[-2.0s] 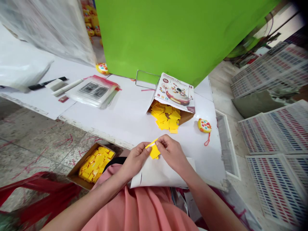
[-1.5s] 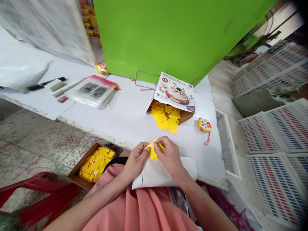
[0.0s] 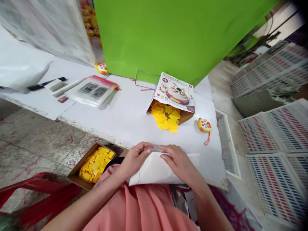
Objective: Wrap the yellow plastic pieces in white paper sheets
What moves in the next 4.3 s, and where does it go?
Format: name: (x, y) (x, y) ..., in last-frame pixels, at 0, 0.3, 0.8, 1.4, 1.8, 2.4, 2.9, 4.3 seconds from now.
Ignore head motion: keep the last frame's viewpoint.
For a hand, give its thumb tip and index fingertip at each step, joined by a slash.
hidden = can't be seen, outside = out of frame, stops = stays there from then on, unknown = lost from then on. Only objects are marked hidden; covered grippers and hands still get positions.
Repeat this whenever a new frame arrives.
glossy white paper sheet: (163, 169) (164, 167) (164, 165) (166, 164) (168, 165) (166, 165) (166, 178) (166, 178)
flat yellow plastic piece: hidden hidden hidden hidden (174, 125) (164, 128) (161, 142) (156, 142)
left hand: (152, 151)/(153, 148) (148, 158)/(147, 155) (147, 154)/(146, 154) (149, 153)/(147, 152) (153, 150)/(153, 150) (153, 146)/(152, 151) (159, 150)/(159, 140) (157, 150)/(155, 144)
right hand: (163, 155)/(157, 148) (164, 154)/(158, 149) (152, 153)/(147, 150) (153, 153)/(151, 154) (169, 136)/(168, 132) (166, 133)/(169, 117) (165, 148)/(163, 129) (164, 148)/(163, 149)

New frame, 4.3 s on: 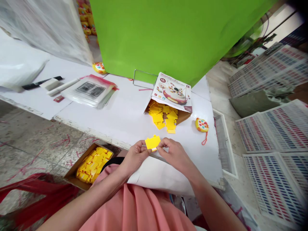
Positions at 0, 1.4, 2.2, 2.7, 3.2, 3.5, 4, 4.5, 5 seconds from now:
glossy white paper sheet: (162, 176) (162, 176) (146, 164) (145, 163) (145, 162) (148, 163) (150, 173) (150, 179) (150, 176)
flat yellow plastic piece: (153, 142) (81, 167) hidden hidden hidden hidden hidden hidden hidden
left hand: (154, 150)/(152, 144) (150, 154)/(151, 151) (116, 142)/(116, 137) (108, 139)/(106, 125) (121, 140)/(123, 129) (155, 157)/(160, 147) (165, 172)/(165, 162) (164, 177)/(167, 173) (166, 170)/(169, 170)
right hand: (161, 148)/(160, 149) (146, 148)/(145, 134) (182, 157)/(185, 140) unknown

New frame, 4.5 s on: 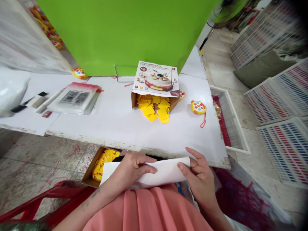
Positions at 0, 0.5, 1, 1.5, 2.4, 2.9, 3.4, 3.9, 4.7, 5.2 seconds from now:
glossy white paper sheet: (145, 173) (145, 170) (148, 164) (151, 165) (149, 166) (149, 168) (147, 167) (146, 168) (143, 177) (142, 163)
left hand: (156, 170)/(158, 165) (156, 163)/(160, 162) (151, 155)/(157, 151) (152, 156)/(157, 152) (153, 158)/(159, 153) (152, 158)/(157, 154) (152, 159)/(159, 155) (151, 159)/(157, 155) (152, 173)/(155, 172) (147, 157)/(151, 159)
right hand: (181, 164)/(185, 150) (179, 160)/(183, 148) (183, 150)/(176, 144) (173, 159)/(170, 145) (166, 161)/(165, 156) (165, 163)/(163, 156) (165, 164)/(162, 157) (163, 166)/(161, 158) (161, 175)/(158, 169) (181, 148)/(173, 145)

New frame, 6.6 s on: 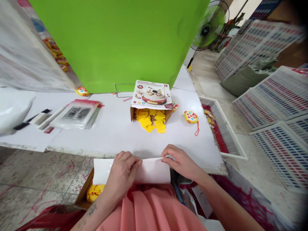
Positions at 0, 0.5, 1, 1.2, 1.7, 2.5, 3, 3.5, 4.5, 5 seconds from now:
glossy white paper sheet: (133, 171) (133, 170) (132, 170) (133, 170) (135, 174) (139, 171) (138, 172) (138, 176) stops
left hand: (139, 161)/(141, 165) (139, 161)/(141, 163) (142, 160)/(144, 163) (142, 161)/(143, 157) (141, 165)/(138, 169) (104, 159)/(102, 151) (107, 164)/(108, 157) (106, 171)/(109, 167) (135, 167)/(134, 166) (121, 168)/(120, 170)
right hand: (164, 159)/(163, 158) (159, 158)/(160, 157) (153, 161)/(151, 153) (148, 159)/(151, 161) (150, 161)/(152, 164) (149, 160)/(151, 163) (147, 161)/(148, 164) (147, 162)/(150, 165) (147, 165)/(148, 168) (149, 163)/(151, 166)

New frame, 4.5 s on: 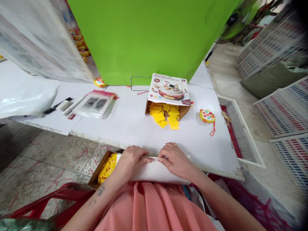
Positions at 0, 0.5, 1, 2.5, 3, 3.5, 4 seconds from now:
glossy white paper sheet: (153, 169) (153, 168) (152, 164) (151, 148) (150, 149) (149, 151) (148, 151)
flat yellow plastic piece: hidden hidden hidden (174, 119) (174, 119) (173, 122) (169, 127)
left hand: (149, 159)/(147, 158) (135, 158)/(134, 160) (153, 155)/(156, 150) (159, 140)/(158, 145) (160, 143)/(159, 148) (160, 144)/(160, 150) (161, 143)/(159, 130)
right hand: (160, 158)/(161, 161) (163, 157)/(164, 160) (156, 154)/(156, 156) (172, 140)/(170, 142) (177, 135)/(174, 126) (170, 129)/(177, 117) (170, 134)/(176, 116)

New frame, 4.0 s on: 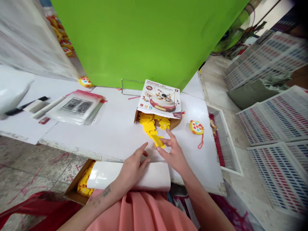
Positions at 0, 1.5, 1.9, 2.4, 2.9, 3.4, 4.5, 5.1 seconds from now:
glossy white paper sheet: (130, 176) (130, 188) (130, 188) (130, 188) (130, 188) (130, 188) (130, 188) (117, 186)
flat yellow plastic piece: (158, 141) (148, 163) (148, 164) (147, 164) (147, 164) (145, 162) (150, 159) (132, 147)
left hand: (148, 159)/(147, 144) (146, 163)/(151, 158) (146, 163)/(149, 160) (146, 164)/(150, 161) (145, 161)/(149, 162) (144, 160)/(147, 163) (141, 160)/(145, 159) (140, 162)/(136, 171)
right hand: (158, 149)/(167, 130) (154, 156)/(154, 159) (152, 157)/(154, 160) (151, 156)/(154, 159) (151, 156)/(154, 159) (151, 155)/(153, 156) (153, 151)/(151, 155) (149, 160)/(146, 156)

